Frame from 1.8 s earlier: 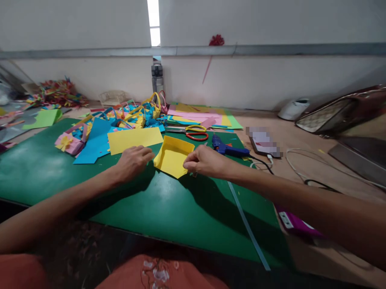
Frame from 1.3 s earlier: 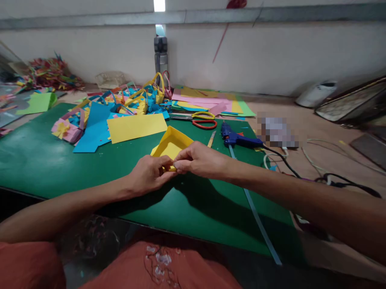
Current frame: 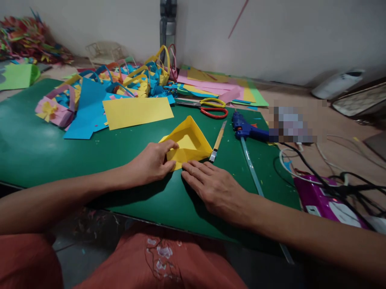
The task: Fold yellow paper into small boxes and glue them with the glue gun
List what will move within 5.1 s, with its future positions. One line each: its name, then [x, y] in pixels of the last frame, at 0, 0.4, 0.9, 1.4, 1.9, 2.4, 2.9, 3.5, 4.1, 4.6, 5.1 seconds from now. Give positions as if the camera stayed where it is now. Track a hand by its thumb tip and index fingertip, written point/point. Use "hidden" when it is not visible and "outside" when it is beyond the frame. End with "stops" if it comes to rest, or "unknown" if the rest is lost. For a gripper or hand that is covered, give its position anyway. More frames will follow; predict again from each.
left hand: [173, 161]/[179, 149] [166, 159]/[171, 153] [165, 170]/[168, 173] [168, 169]/[169, 171] [169, 165]/[168, 169] [165, 166]/[167, 169] [165, 166]/[167, 169] [165, 168]/[167, 170] [166, 171]/[168, 171] stops
right hand: [193, 183]/[181, 174] [187, 178]/[178, 172] [183, 173]/[181, 175] [181, 169]/[181, 173] [176, 168]/[179, 172] [180, 164]/[184, 173] [180, 163]/[182, 173] [179, 160]/[180, 170] [178, 160]/[180, 168] [192, 174]/[179, 166] [188, 176]/[177, 168]

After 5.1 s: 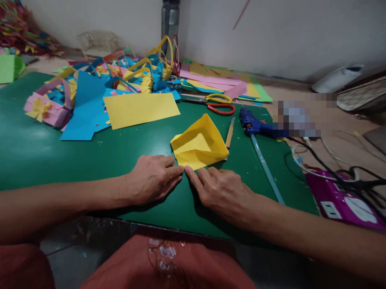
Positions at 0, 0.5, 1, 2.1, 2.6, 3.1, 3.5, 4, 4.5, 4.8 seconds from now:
yellow folded paper box: [199, 144] [199, 145] [198, 145] [195, 145] [194, 146] [204, 145] [210, 143] stops
yellow craft knife: [230, 136] [230, 136] [230, 136] [230, 136] [230, 136] [230, 136] [239, 134] [250, 134] stops
left hand: [181, 175]/[181, 172] [181, 175]/[179, 173] [181, 176]/[178, 174] [182, 177]/[180, 169] [189, 190]/[182, 175] [211, 198]/[201, 172] [208, 199]/[204, 175] [204, 187]/[203, 174] [198, 191]/[199, 172] [206, 197]/[204, 171]
right hand: [203, 178]/[189, 170] [211, 181]/[197, 175] [203, 179]/[187, 169] [206, 184]/[194, 178] [210, 179]/[197, 175] [214, 173]/[209, 172] [217, 177]/[208, 171] [216, 177]/[213, 174] stops

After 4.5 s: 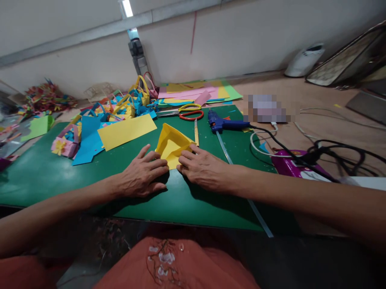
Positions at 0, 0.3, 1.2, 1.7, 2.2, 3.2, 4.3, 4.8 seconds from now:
yellow folded paper box: [173, 145] [173, 144] [166, 145] [164, 139] [182, 134] [187, 134] [179, 134] [176, 136]
left hand: [167, 185]/[170, 171] [174, 190]/[176, 169] [166, 170]/[163, 159] [161, 158]/[159, 141] [175, 135]/[169, 140] [179, 128]/[175, 131] [174, 118]/[167, 134] [176, 125]/[170, 138]
right hand: [185, 173]/[182, 171] [186, 174]/[184, 172] [173, 153]/[169, 153] [178, 133]/[173, 141] [179, 121]/[177, 128] [181, 115]/[182, 121] [185, 113]/[183, 121] [181, 117]/[181, 125]

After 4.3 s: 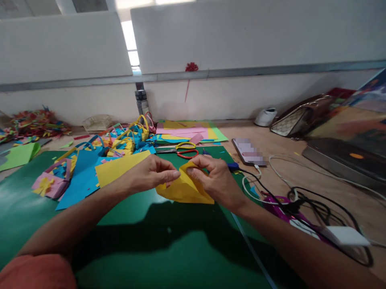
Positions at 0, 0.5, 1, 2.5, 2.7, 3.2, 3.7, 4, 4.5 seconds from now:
yellow folded paper box: [185, 186] [182, 189] [179, 176] [193, 184] [193, 184] [193, 181] [182, 171] [181, 179] [178, 181]
left hand: [180, 172]/[171, 183] [182, 180]/[175, 189] [178, 161]/[173, 170] [184, 180]/[184, 173] [184, 178]/[183, 172] [183, 175]/[182, 175] [176, 166]/[178, 167] [178, 169]/[179, 170] [180, 164]/[174, 171]
right hand: [189, 167]/[187, 173] [186, 170]/[185, 177] [192, 165]/[188, 164] [194, 160]/[193, 145] [195, 159]/[193, 144] [195, 158]/[195, 144] [191, 165]/[191, 163] [189, 168]/[188, 169] [190, 169]/[186, 171]

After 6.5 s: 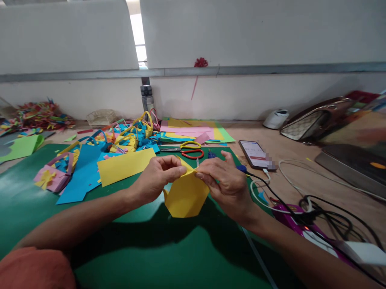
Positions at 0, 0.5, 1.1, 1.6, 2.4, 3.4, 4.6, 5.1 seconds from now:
yellow folded paper box: [186, 191] [187, 185] [190, 187] [188, 186] [192, 202] [191, 202] [189, 200] [193, 205]
left hand: [189, 168]/[180, 170] [184, 167]/[186, 154] [183, 169]/[185, 160] [185, 171]/[187, 163] [187, 177]/[187, 173] [185, 174]/[185, 175] [187, 177]/[187, 176] [189, 179]/[191, 176]
right hand: [198, 170]/[197, 176] [200, 171]/[198, 176] [206, 171]/[197, 177] [202, 174]/[195, 178] [195, 175]/[195, 183] [195, 175]/[195, 183] [194, 177]/[194, 182] [193, 178]/[193, 183]

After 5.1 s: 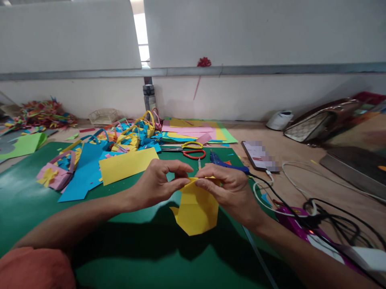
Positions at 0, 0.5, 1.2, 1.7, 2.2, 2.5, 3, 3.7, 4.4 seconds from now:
yellow folded paper box: [195, 206] [195, 211] [196, 206] [198, 202] [194, 196] [192, 196] [189, 201] [194, 206] [205, 215]
left hand: [191, 180]/[193, 177] [192, 183]/[188, 188] [189, 182]/[193, 185] [187, 179]/[196, 180] [190, 181]/[190, 184] [188, 176]/[190, 181] [188, 179]/[190, 185] [196, 189]/[197, 195] [208, 196]/[213, 203]
right hand: [195, 178]/[195, 184] [192, 184]/[194, 192] [196, 177]/[198, 187] [201, 172]/[202, 183] [199, 174]/[202, 184] [198, 178]/[199, 183] [198, 179]/[196, 185] [206, 186]/[201, 194] [219, 198]/[213, 202]

